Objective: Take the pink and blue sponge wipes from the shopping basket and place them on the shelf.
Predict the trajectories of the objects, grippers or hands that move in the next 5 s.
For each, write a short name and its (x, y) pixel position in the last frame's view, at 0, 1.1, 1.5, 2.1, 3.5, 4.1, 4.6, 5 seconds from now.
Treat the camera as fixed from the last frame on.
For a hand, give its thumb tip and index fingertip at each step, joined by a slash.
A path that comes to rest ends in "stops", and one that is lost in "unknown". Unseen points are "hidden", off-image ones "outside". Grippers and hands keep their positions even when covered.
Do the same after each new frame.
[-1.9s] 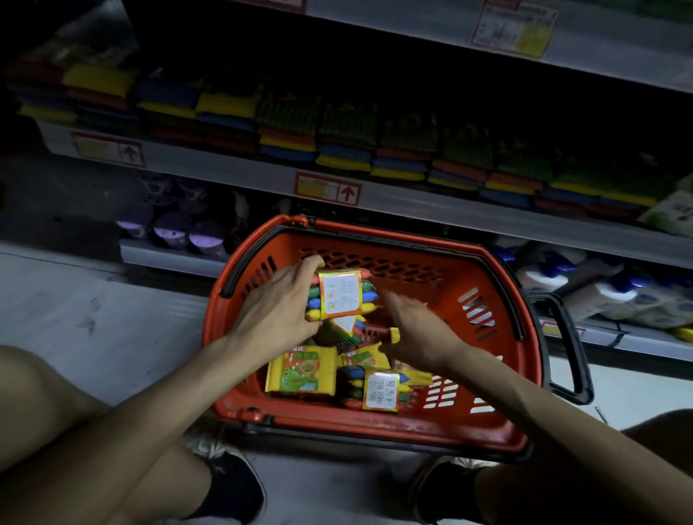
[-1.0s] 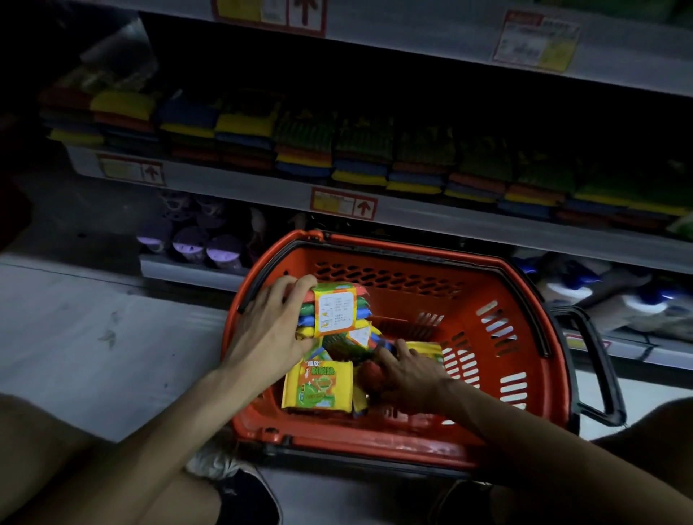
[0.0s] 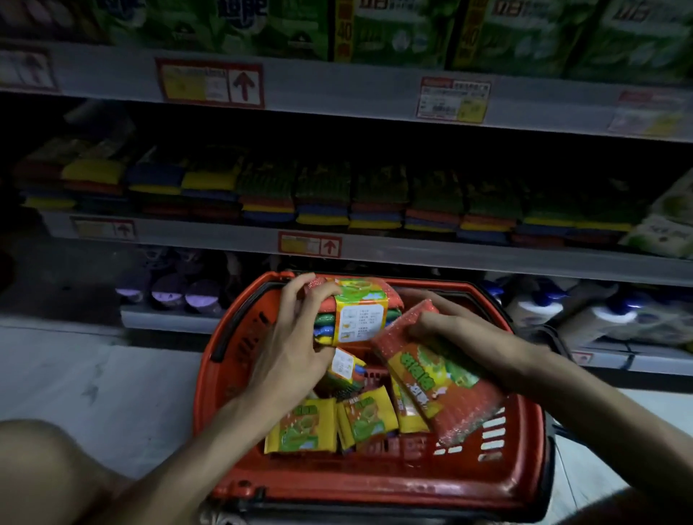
pink-topped sponge wipe pack: (357, 310) (358, 279) (357, 274) (459, 275) (662, 198) (682, 187) (659, 183) (665, 184)
pink and blue sponge wipe pack: (435, 371) (450, 363) (487, 371) (594, 401) outside outside outside outside
left hand: (325, 346)/(339, 291) (346, 270)/(333, 235) (349, 267)/(333, 240) (469, 263)/(413, 240) (660, 208)/(607, 212) (632, 242)/(636, 212) (601, 247)/(583, 205) (610, 242)/(602, 202)
right hand: (411, 331)/(395, 296) (426, 335)/(405, 288) (438, 307)/(429, 300) (516, 323)/(514, 247) outside outside outside outside

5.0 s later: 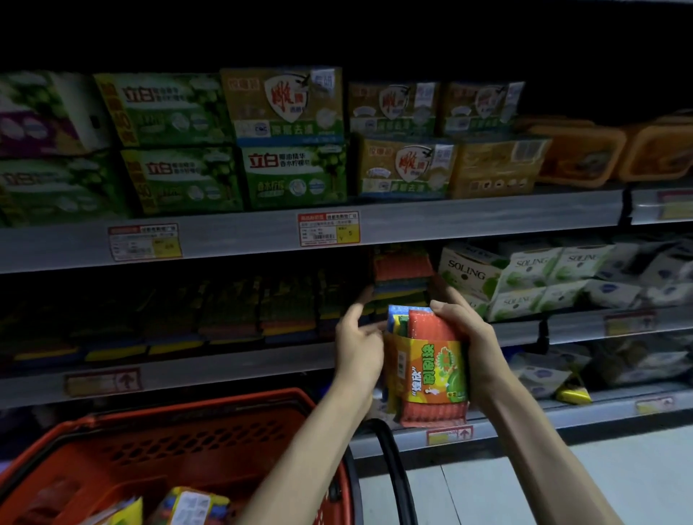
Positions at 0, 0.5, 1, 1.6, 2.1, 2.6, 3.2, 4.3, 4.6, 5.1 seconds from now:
pink and blue sponge wipe pack: (428, 365) (431, 359) (438, 364) (386, 384) (382, 394) (365, 392) (363, 392) (337, 363) (320, 350) (314, 355)
left hand: (381, 328)/(371, 290) (379, 317)/(365, 289) (372, 314)/(357, 286) (402, 355)/(381, 322) (412, 376)/(384, 321) (388, 378)/(363, 324) (387, 375)/(361, 323) (321, 346)/(301, 339) (291, 351)/(290, 333) (304, 365)/(289, 345)
right hand: (432, 309)/(422, 295) (437, 302)/(426, 288) (450, 306)/(454, 277) (429, 302)/(419, 306) (423, 299)/(427, 304) (416, 290)/(418, 292) (418, 294)/(421, 298) (381, 329)/(367, 365) (362, 351)/(357, 346) (357, 349)/(354, 329)

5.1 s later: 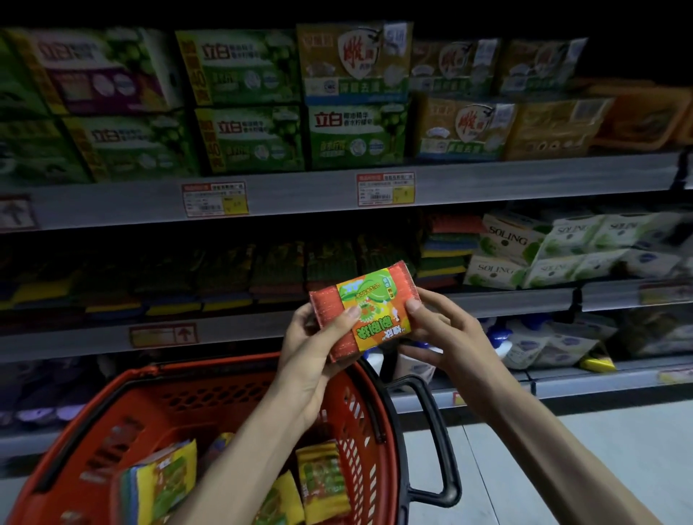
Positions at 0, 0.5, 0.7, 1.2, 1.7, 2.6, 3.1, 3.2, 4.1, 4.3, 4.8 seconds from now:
pink and blue sponge wipe pack: (368, 310) (396, 312) (390, 308) (362, 266) (376, 253) (390, 241) stops
left hand: (363, 316)/(340, 302) (370, 334)/(356, 315) (363, 340)/(351, 325) (343, 295)/(338, 297) (357, 266)/(355, 269) (372, 285)/(359, 250) (368, 274)/(348, 252) (366, 272)/(352, 255) (372, 274)/(377, 279) stops
right hand: (411, 303)/(405, 287) (427, 281)/(425, 281) (433, 269)/(427, 272) (408, 320)/(398, 303) (405, 309)/(408, 260) (414, 280)/(430, 242) (418, 280)/(428, 248) (422, 279)/(427, 251) (415, 265)/(416, 279) (415, 264)/(414, 275) (432, 264)/(430, 272)

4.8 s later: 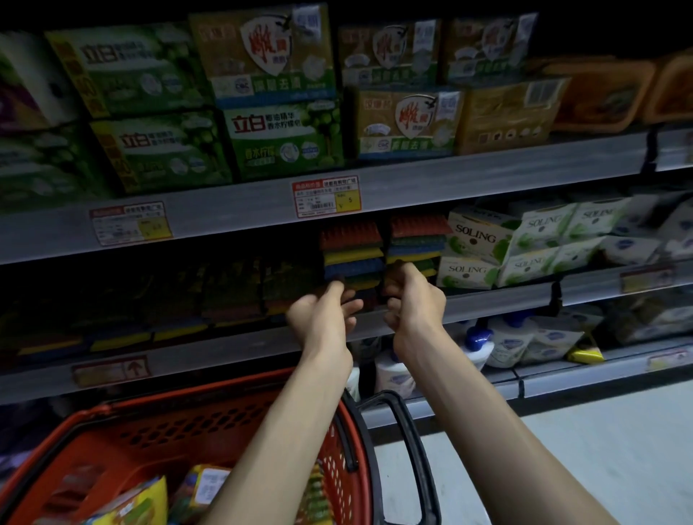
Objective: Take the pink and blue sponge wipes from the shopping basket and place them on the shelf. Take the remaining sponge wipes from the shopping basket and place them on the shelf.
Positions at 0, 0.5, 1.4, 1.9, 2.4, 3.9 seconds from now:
left hand: (337, 285)/(338, 292) (352, 285)/(352, 293) (359, 281)/(350, 286) (356, 281)/(354, 290) (357, 303)/(360, 298) outside
right hand: (396, 272)/(395, 280) (400, 265)/(409, 280) (405, 270)/(402, 270) (402, 268)/(404, 272) (392, 297)/(392, 305) outside

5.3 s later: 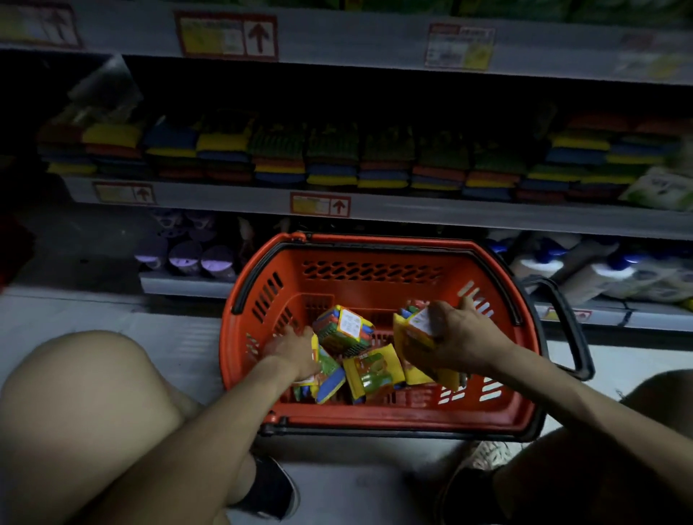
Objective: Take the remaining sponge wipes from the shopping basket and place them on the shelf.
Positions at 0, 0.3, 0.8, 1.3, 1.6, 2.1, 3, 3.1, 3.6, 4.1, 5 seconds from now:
yellow-topped sponge wipe pack: (307, 358) (307, 368) (373, 306) (397, 239) (407, 249) (407, 209) (421, 217) (419, 212) (374, 172) (417, 136) (498, 116)
yellow-topped sponge wipe pack: (429, 346) (435, 360) (453, 308) (466, 266) (498, 257) (516, 263) (484, 272) (479, 275) (484, 264) (500, 272) (550, 241)
left hand: (320, 367)/(305, 332) (321, 383)/(310, 337) (381, 326)/(359, 274) (428, 250)/(393, 223) (434, 258)/(401, 202) (384, 194)/(389, 191) (416, 211)/(389, 194) (415, 209)/(385, 194) (360, 180)/(348, 190) (394, 147)/(378, 160) (453, 160)/(459, 136)
right hand: (404, 342)/(430, 320) (410, 356)/(447, 327) (431, 318)/(450, 253) (446, 264)/(477, 208) (473, 229)/(496, 207) (488, 250)/(480, 214) (451, 249)/(465, 193) (452, 239)/(464, 206) (469, 217)/(463, 203) (463, 229)/(455, 161) (518, 196)/(544, 122)

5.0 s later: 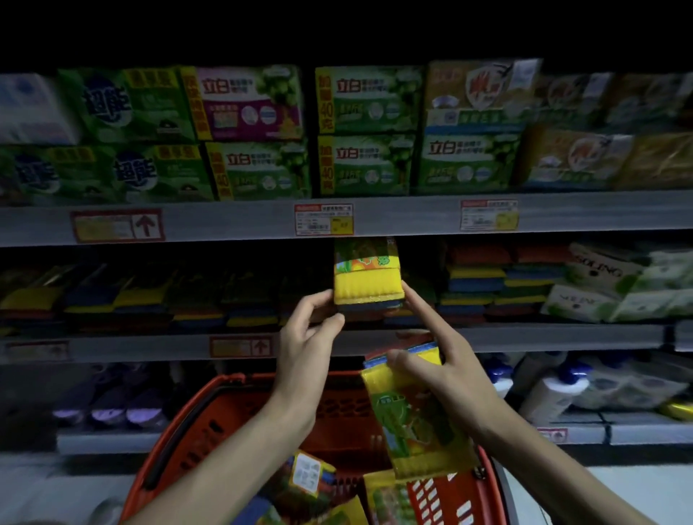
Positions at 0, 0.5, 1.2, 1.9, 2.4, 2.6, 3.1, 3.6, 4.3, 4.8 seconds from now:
yellow-topped sponge wipe pack: (367, 273) (405, 270) (418, 269) stops
yellow-topped sponge wipe pack: (417, 411) (449, 392) (451, 380) (465, 395) (455, 387) (452, 387) (458, 389) (455, 389) (453, 400) (366, 452)
left hand: (339, 310)/(340, 289) (369, 301)/(372, 273) (383, 303)/(385, 280) (385, 298)/(373, 288) (385, 298)/(380, 294) (386, 300)/(380, 298) (386, 301)/(379, 290) (385, 302)/(378, 290) (372, 324)/(374, 325) (358, 393)/(351, 373)
right hand: (390, 353)/(403, 279) (424, 332)/(441, 263) (426, 320)/(452, 268) (444, 315)/(450, 288) (433, 314)/(442, 292) (431, 316)/(439, 288) (435, 320)/(443, 298) (432, 320)/(437, 292) (435, 317)/(436, 285) (348, 341)/(345, 304)

